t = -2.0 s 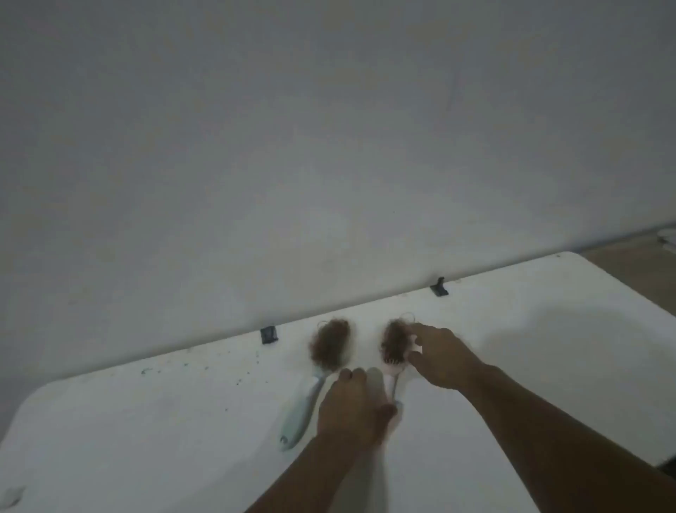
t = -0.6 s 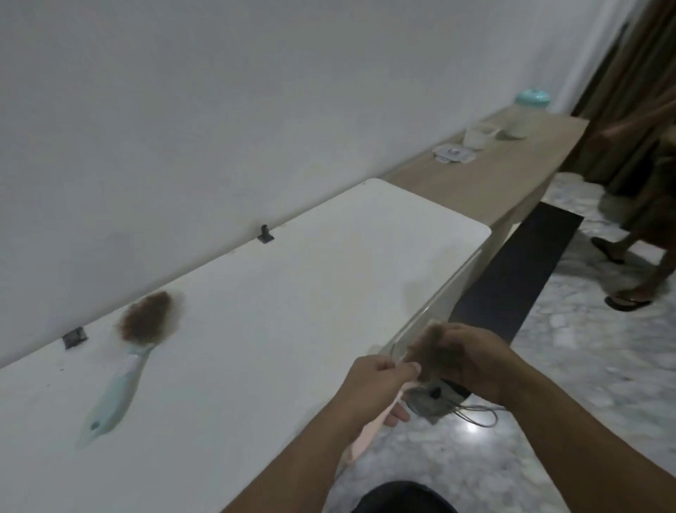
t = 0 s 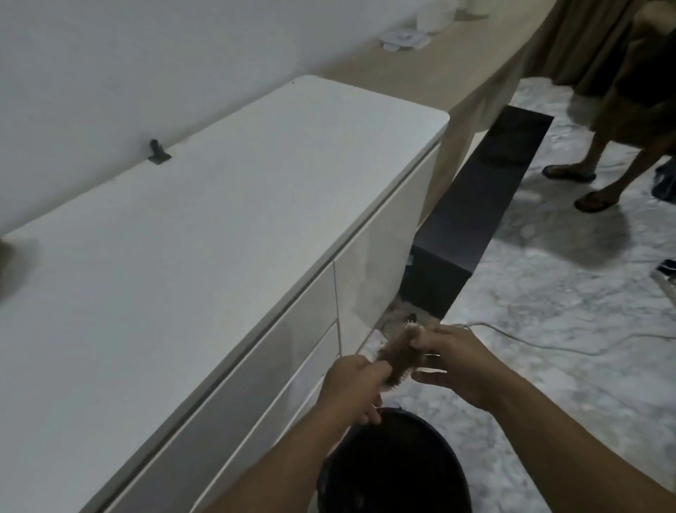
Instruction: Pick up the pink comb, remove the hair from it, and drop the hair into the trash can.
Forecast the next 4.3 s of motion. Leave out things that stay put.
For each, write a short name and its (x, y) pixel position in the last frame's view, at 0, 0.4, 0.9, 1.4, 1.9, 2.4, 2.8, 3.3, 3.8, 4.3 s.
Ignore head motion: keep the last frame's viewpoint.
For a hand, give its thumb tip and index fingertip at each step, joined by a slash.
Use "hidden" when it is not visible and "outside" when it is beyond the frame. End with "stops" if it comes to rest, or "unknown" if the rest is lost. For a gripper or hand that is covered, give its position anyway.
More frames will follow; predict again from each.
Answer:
pink comb: (389, 370) (378, 417) (377, 452) (375, 479) (383, 480) (381, 485) (379, 473) (379, 466) (376, 461) (376, 459)
clump of brown hair: (401, 352) (387, 405) (385, 444) (383, 471) (397, 472) (395, 479) (393, 474) (395, 466) (391, 467) (396, 461)
left hand: (389, 372)/(386, 385) (373, 415)/(369, 426) (380, 450)/(365, 467) (379, 472)/(365, 485) (386, 477)/(367, 490) (386, 480)/(372, 486) (386, 479)/(370, 480) (377, 473)/(371, 475) (381, 468)/(373, 474) (379, 465)/(371, 473)
right hand: (413, 343)/(404, 340) (398, 401)/(393, 393) (398, 450)/(399, 431) (396, 473)/(395, 442) (425, 456)/(419, 454) (407, 464)/(402, 461) (408, 468)/(403, 450) (415, 457)/(410, 453) (389, 473)/(388, 445) (420, 454)/(417, 443)

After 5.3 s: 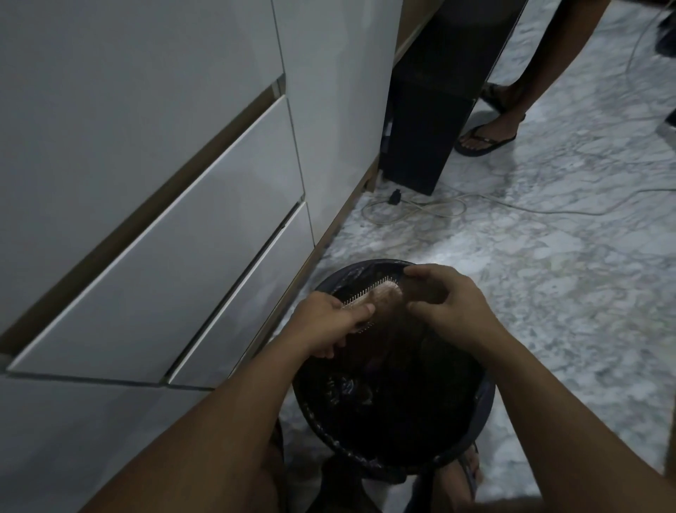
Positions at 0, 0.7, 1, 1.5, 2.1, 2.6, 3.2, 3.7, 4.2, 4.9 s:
pink comb: (367, 303) (363, 307) (372, 313) (364, 309) (357, 309) (370, 306) (357, 301) (355, 304) (355, 303) (351, 299)
clump of brown hair: (391, 307) (402, 319) (405, 333) (406, 327) (399, 327) (409, 326) (412, 310) (389, 320) (390, 314) (385, 315)
left hand: (372, 303)/(351, 328) (378, 311)/(338, 334) (381, 323)/(340, 341) (373, 318)/(337, 335) (364, 321)/(328, 340) (373, 312)/(341, 338) (363, 305)/(328, 327) (370, 313)/(340, 325) (363, 311)/(334, 322) (363, 298)/(335, 319)
right hand: (409, 303)/(404, 269) (434, 305)/(427, 296) (420, 333)/(418, 312) (426, 332)/(430, 328) (416, 319)/(414, 310) (424, 327)/(418, 297) (443, 284)/(440, 287) (388, 307)/(385, 295) (394, 301)/(395, 272) (369, 325)/(390, 295)

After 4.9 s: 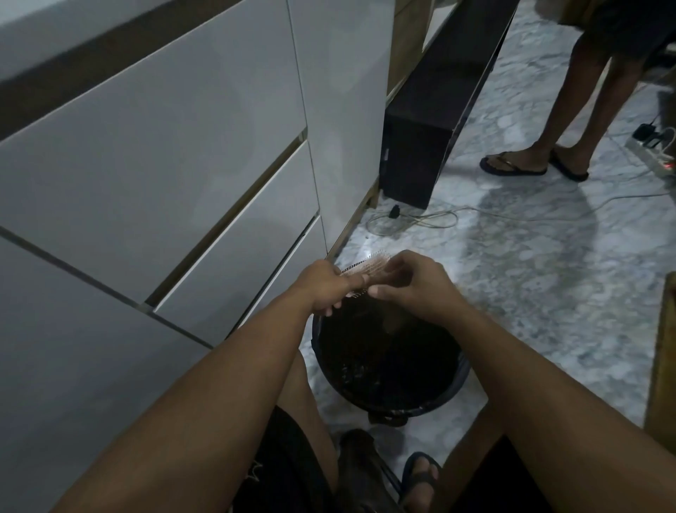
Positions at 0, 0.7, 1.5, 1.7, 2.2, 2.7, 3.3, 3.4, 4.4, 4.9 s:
clump of brown hair: (381, 286) (384, 281) (381, 277) (383, 282) (389, 280) (395, 276) (382, 277) (389, 274) (412, 264) (392, 273)
left hand: (366, 275)/(347, 293) (357, 275)/(350, 284) (356, 269)/(350, 279) (361, 276)/(358, 285) (356, 278)/(354, 285) (353, 265)/(348, 279) (345, 275)/(351, 283) (341, 276)/(348, 280) (349, 286)/(357, 294) (348, 285)/(356, 293)
right hand: (370, 289)/(385, 272) (379, 295)/(388, 269) (385, 282)/(388, 263) (376, 282)/(373, 260) (395, 270)/(388, 262) (404, 257)/(396, 250) (378, 276)/(369, 268) (391, 272)/(380, 268) (407, 255)/(406, 249) (376, 275)/(378, 250)

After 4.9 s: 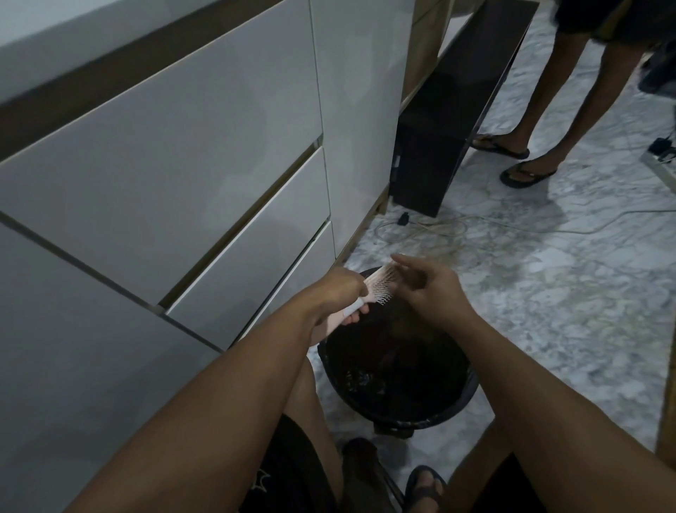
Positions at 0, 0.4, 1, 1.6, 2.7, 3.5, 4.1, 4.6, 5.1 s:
pink comb: (365, 296) (370, 297) (367, 305) (367, 301) (374, 288) (364, 272) (355, 270) (362, 273) (368, 276)
clump of brown hair: (405, 282) (414, 277) (400, 286) (400, 284) (416, 283) (393, 306) (401, 318) hidden hidden
left hand: (359, 293)/(366, 301) (366, 294)/(372, 304) (367, 297)/(369, 309) (372, 294)/(375, 305) (366, 287)/(370, 297) (356, 277)/(357, 280) (353, 288)/(350, 277) (359, 289)/(356, 281) (364, 292)/(358, 280)
right hand: (388, 284)/(391, 259) (413, 276)/(403, 268) (396, 286)/(385, 276) (398, 282)/(386, 275) (406, 264)/(412, 259) (386, 290)/(387, 304) (399, 308)/(407, 293) (400, 294)/(401, 275) (409, 299)/(401, 297)

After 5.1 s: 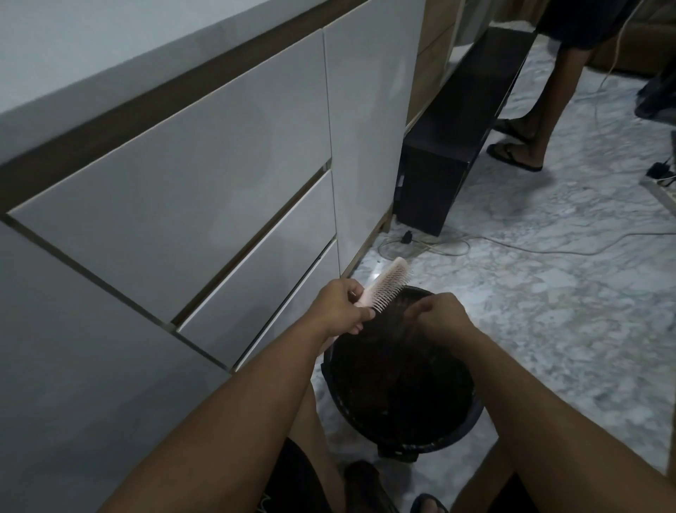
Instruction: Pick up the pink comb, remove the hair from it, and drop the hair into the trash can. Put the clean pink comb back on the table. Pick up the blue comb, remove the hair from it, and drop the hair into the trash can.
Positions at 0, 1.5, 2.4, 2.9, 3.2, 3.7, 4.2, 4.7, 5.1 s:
pink comb: (374, 296) outside (19, 42) outside outside stops
light blue comb: hidden outside outside outside outside outside (393, 171) (381, 267) (366, 295)
clump of brown hair: hidden outside outside outside outside outside (459, 78) (397, 246) (381, 286)
left hand: (369, 313)/(364, 300) outside outside outside outside outside (427, 81)/(417, 153) (386, 261)/(380, 281) (367, 300)/(351, 310)
right hand: (414, 320)/(406, 318) outside outside outside outside outside (465, 91)/(468, 65) (414, 259)/(414, 232) (396, 294)/(397, 267)

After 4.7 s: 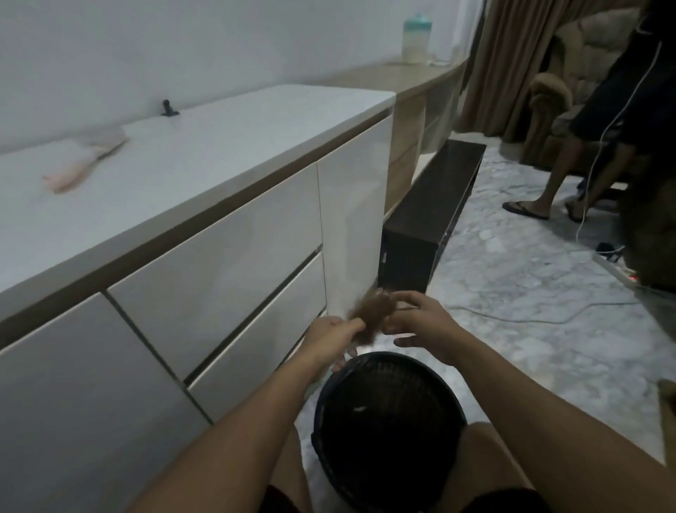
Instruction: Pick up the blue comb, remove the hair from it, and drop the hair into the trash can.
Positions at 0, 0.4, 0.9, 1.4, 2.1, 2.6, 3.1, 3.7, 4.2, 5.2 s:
light blue comb: (360, 329) (351, 355) (351, 361) (355, 361) (354, 363) (353, 356) (350, 362) (353, 355) stops
clump of brown hair: (373, 313) (363, 348) (370, 358) (371, 362) (372, 361) (376, 354) (371, 361) (374, 356) stops
left hand: (365, 325)/(361, 342) (352, 361)/(338, 370) (355, 362)/(349, 375) (360, 365)/(355, 377) (371, 350)/(355, 378) (363, 353)/(350, 371) (358, 366)/(344, 368) (364, 363)/(348, 370) stops
right hand: (388, 324)/(387, 302) (377, 355)/(377, 332) (381, 367)/(385, 345) (383, 359)/(379, 352) (379, 353)/(379, 345) (400, 334)/(397, 334) (386, 348)/(383, 345) (376, 349)/(390, 347) (386, 341)/(393, 336) (387, 347)/(388, 338)

